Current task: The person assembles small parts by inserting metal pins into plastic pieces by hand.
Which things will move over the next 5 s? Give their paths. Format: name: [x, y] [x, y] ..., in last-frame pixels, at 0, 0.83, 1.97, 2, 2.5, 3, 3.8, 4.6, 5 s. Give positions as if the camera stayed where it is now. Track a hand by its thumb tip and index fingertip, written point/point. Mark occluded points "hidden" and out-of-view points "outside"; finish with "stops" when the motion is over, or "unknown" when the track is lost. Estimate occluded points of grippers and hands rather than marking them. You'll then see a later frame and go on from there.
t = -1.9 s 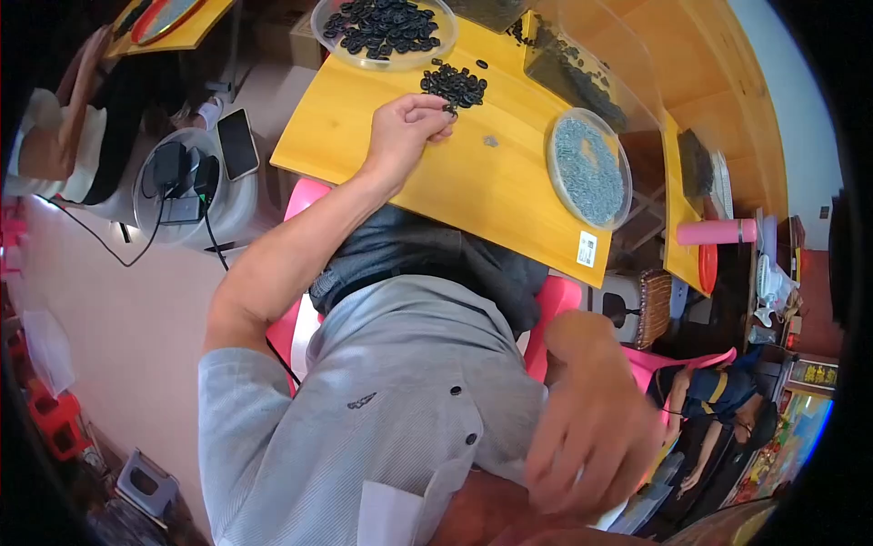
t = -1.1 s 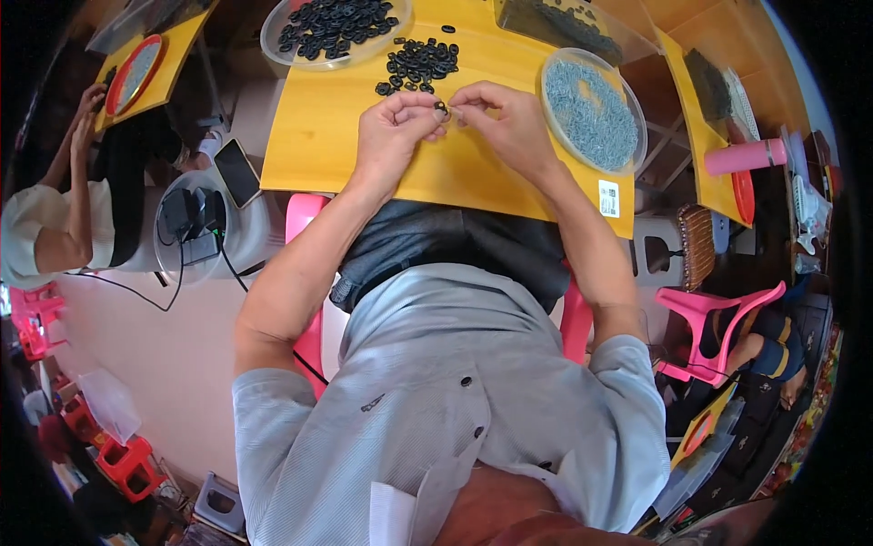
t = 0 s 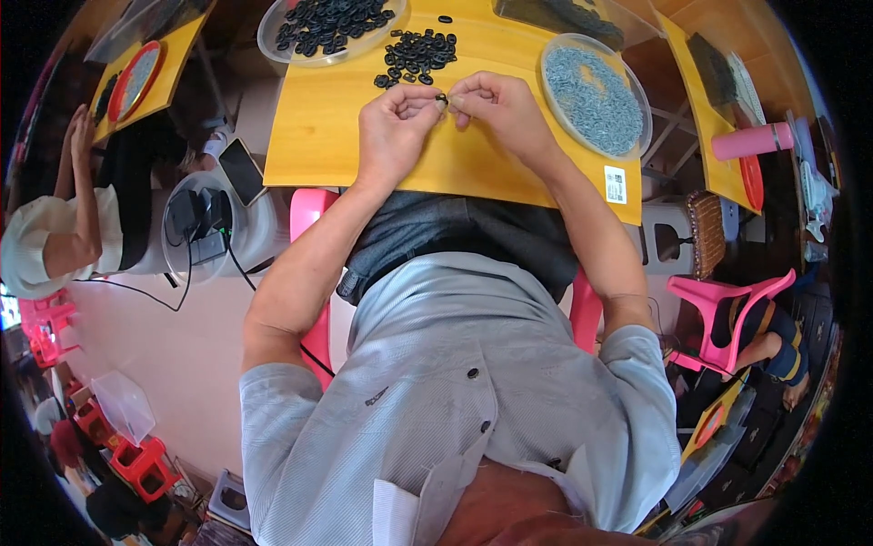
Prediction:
black oval plastic shell: hidden hidden [451, 81] [451, 82] [449, 85] [441, 91] stops
right hand: [456, 98]/[451, 99] [458, 104]/[458, 107] [462, 83]/[454, 76] [463, 81]/[454, 73] [460, 86]/[452, 77] [452, 93]/[443, 85] stops

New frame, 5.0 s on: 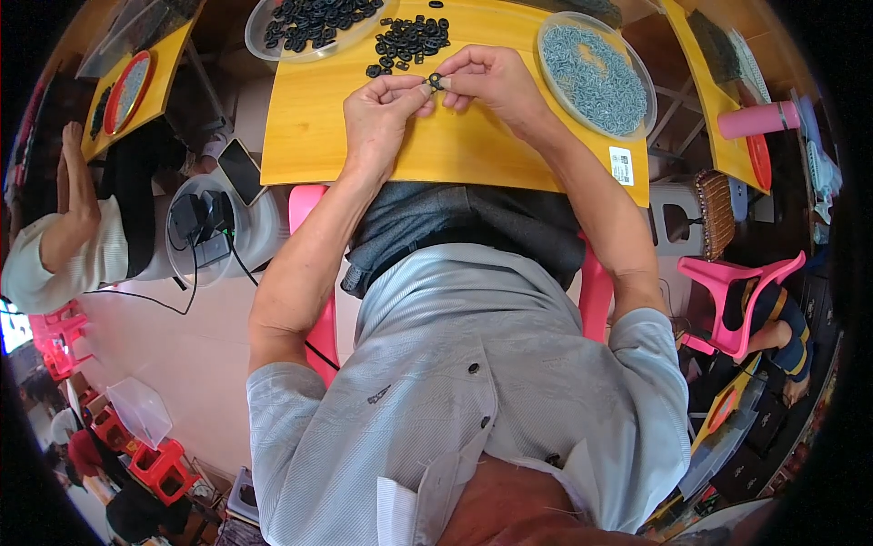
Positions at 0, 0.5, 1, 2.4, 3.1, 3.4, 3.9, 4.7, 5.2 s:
small black plastic insert: [428, 86] [433, 91] [446, 102] [441, 100] [442, 101] [441, 104] hidden hidden hidden
black oval plastic shell: [436, 83] [438, 87] [444, 97] [438, 95] [441, 96] [440, 99] [439, 105] [442, 109] [437, 96]
left hand: [424, 87]/[421, 81] [428, 91]/[424, 86] [448, 110]/[443, 86] [442, 109]/[438, 87] [444, 109]/[438, 85] [446, 113]/[437, 88] [449, 118]/[440, 93] [452, 117]/[446, 100] [445, 107]/[439, 87]

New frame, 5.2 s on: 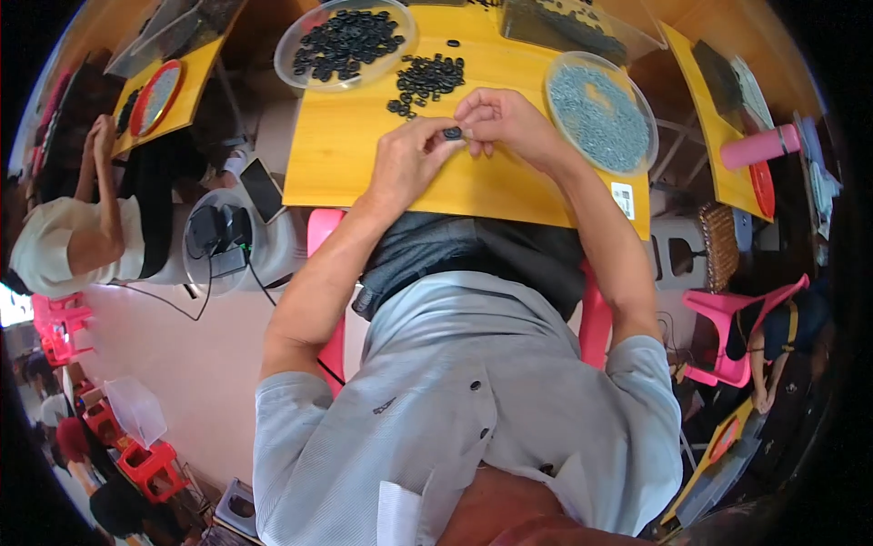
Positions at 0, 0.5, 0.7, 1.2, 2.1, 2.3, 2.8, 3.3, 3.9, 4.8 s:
small black plastic insert: hidden hidden hidden hidden [454, 115] [456, 121] [448, 122] [450, 123] [444, 123] [435, 129]
small metal pin: hidden hidden hidden hidden hidden hidden [483, 119] [483, 119] [483, 118] [465, 124]
left hand: [460, 143]/[456, 124] [469, 147]/[458, 126] [483, 171]/[465, 165] [486, 190]/[464, 185] [448, 118]/[450, 111] [450, 122]/[453, 115] [443, 118]/[445, 112] [446, 120]/[448, 115] [441, 121]/[448, 114] [458, 129]/[452, 127]
right hand: [470, 131]/[462, 120] [476, 124]/[472, 115] [472, 116]/[468, 114] [431, 104]/[435, 99] [462, 116]/[459, 109] [466, 122]/[461, 114] [497, 116]/[494, 113] [497, 116]/[496, 112] [499, 117]/[498, 115] [475, 124]/[472, 121]

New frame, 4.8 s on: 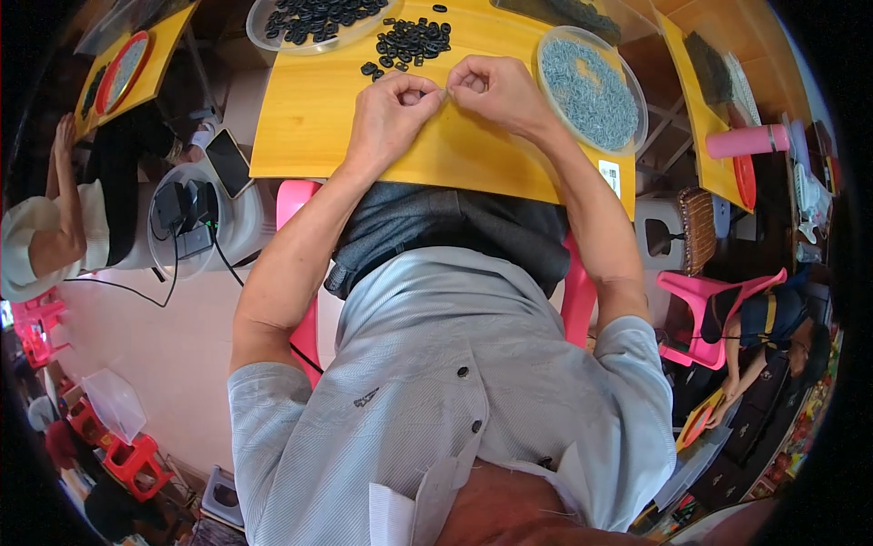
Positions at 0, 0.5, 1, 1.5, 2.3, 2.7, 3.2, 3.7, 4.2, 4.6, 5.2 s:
small black plastic insert: [413, 96] [421, 84] [431, 88] [433, 90] [429, 84] [427, 87] [413, 75] [420, 76] [418, 78] [421, 79] [423, 83]
black oval plastic shell: hidden hidden hidden hidden hidden hidden hidden [438, 62] [434, 72] [427, 76] [427, 79]
left hand: [439, 96]/[431, 94] [425, 92]/[430, 83] [431, 94]/[431, 83] [432, 97]/[432, 86] [428, 86]/[427, 78] [426, 90]/[425, 84] [409, 78]/[407, 69] [415, 80]/[413, 70] [417, 82]/[415, 72] stops
right hand: [458, 91]/[454, 89] [466, 84]/[463, 81] [456, 89]/[456, 84] [458, 89]/[459, 84] [443, 86]/[441, 81] [440, 90]/[439, 90] [441, 46]/[443, 37] [447, 63]/[443, 59] [447, 72]/[439, 68] [438, 78]/[430, 74] [438, 78]/[431, 75]

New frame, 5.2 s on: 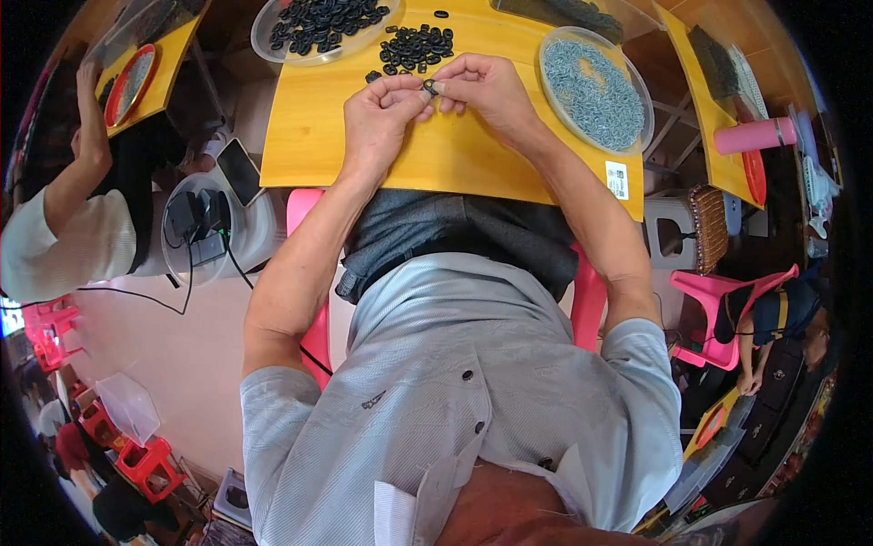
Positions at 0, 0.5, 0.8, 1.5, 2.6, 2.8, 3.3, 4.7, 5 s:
black oval plastic shell: [430, 86] [440, 100] [434, 104] [466, 97] hidden hidden hidden hidden hidden
small black plastic insert: hidden hidden hidden hidden hidden [428, 75] [433, 91] [433, 98] [435, 99]
left hand: [424, 92]/[422, 85] [447, 116]/[439, 89] [441, 113]/[432, 91] [454, 126]/[437, 119] [446, 115]/[434, 114] [416, 80]/[406, 62] [425, 86]/[427, 79] [432, 104]/[433, 92] [434, 105]/[435, 94]
right hand: [441, 84]/[433, 81] [445, 93]/[451, 87] [440, 97]/[445, 91] [464, 81]/[463, 81] [426, 84]/[429, 78] [440, 78]/[442, 74] [443, 89]/[442, 88] [455, 97]/[456, 91] [455, 97]/[456, 92]

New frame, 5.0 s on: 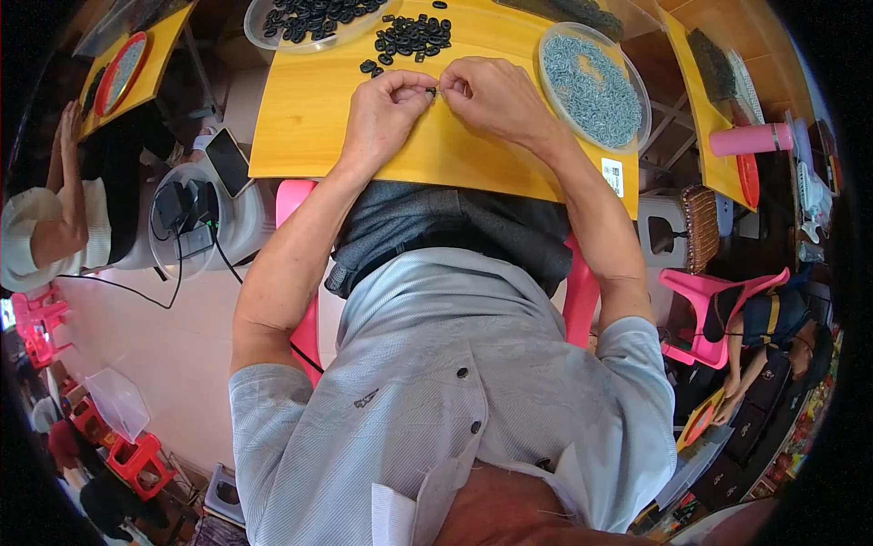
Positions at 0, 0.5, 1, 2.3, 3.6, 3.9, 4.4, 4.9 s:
small black plastic insert: [431, 90] [432, 90] [432, 90] [422, 78] [417, 75] stops
left hand: [430, 96]/[431, 85] [429, 96]/[432, 86] [431, 97]/[431, 87] [421, 83]/[419, 72] [413, 77]/[413, 64] [415, 79]/[413, 67] [409, 75]/[411, 64] [409, 75]/[409, 64]
right hand: [452, 88]/[453, 83] [455, 89]/[454, 83] [453, 89]/[451, 84] [442, 65]/[439, 64] [445, 68]/[436, 62] [445, 71]/[436, 65] [446, 68]/[437, 62] [438, 75]/[429, 70]

